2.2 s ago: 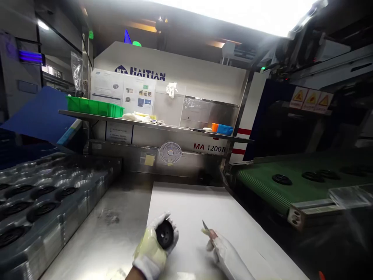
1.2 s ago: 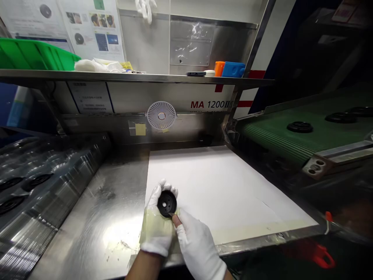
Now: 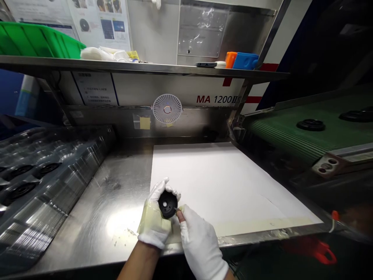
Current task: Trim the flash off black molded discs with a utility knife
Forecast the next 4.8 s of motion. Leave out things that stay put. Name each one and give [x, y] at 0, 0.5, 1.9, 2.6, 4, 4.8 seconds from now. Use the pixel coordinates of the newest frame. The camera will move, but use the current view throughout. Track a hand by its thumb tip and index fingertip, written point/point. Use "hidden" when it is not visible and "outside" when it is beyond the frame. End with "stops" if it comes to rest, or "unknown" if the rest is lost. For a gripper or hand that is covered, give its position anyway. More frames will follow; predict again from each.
black molded disc: [168, 204] [168, 205] [168, 205] [167, 209] [162, 205] [175, 218]
utility knife: [177, 210] [179, 207] [177, 214] [178, 212] [185, 215] [212, 197]
left hand: [166, 183]/[166, 180] [166, 185]/[168, 178] [165, 191]/[167, 180] [166, 188]/[166, 183] [156, 187]/[160, 183] [167, 190]/[176, 187]
right hand: [182, 213]/[179, 222] [184, 212]/[181, 219] [183, 218]/[178, 223] [183, 215]/[179, 223] [188, 217]/[182, 228] [207, 195]/[201, 190]

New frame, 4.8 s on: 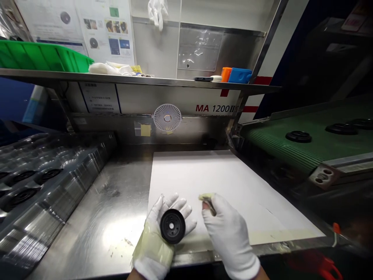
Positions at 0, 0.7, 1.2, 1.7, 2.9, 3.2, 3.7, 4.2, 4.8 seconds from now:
black molded disc: [173, 226] hidden hidden [121, 198] stops
black molded disc: [298, 136] [298, 136] [298, 132] [189, 205] [167, 211] [167, 205] [166, 210] stops
utility knife: [210, 206] [216, 185] hidden hidden [177, 209] [169, 219] [176, 211] stops
right hand: [205, 203]/[199, 199] [235, 187]/[217, 171] [290, 131]/[295, 129] [193, 196]/[190, 196] [184, 215]/[181, 221] [177, 221]/[175, 230] [183, 216]/[180, 223] [181, 215]/[178, 222] [181, 219]/[177, 225]

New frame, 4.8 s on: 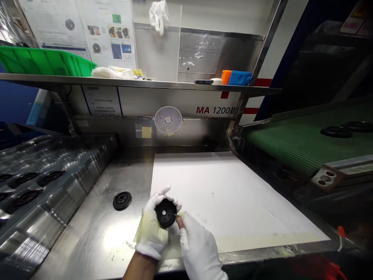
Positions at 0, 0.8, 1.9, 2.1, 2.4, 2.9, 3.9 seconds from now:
utility knife: [177, 215] [170, 222] [179, 220] [178, 221] [174, 225] [172, 227] [178, 221]
left hand: [164, 195]/[166, 187] [162, 195]/[161, 187] [168, 195]/[168, 192] [168, 195]/[168, 192] [167, 194]/[166, 191] [164, 195]/[166, 191] [166, 198]/[171, 193]
right hand: [182, 222]/[178, 229] [177, 227]/[174, 233] [186, 229]/[181, 235] [186, 229]/[181, 235] [183, 229]/[178, 236] [180, 231]/[175, 236] [186, 230]/[179, 232]

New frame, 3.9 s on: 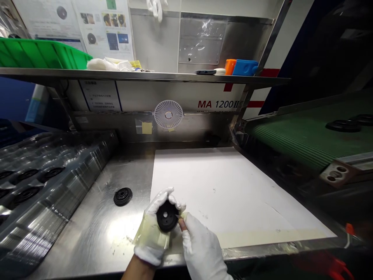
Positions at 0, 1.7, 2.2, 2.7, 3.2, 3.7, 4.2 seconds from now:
black molded disc: [167, 215] [163, 210] [155, 212] [182, 245] [176, 244] [170, 219] [166, 225]
utility knife: [179, 217] [173, 224] [190, 221] [211, 217] [228, 191] [210, 201] [189, 212]
left hand: [166, 195]/[171, 189] [157, 194]/[164, 184] [156, 191]/[160, 189] [178, 204]/[194, 213] [168, 199]/[194, 209] [168, 197]/[168, 194] [158, 201]/[161, 199]
right hand: [187, 227]/[180, 228] [180, 225]/[178, 236] unknown

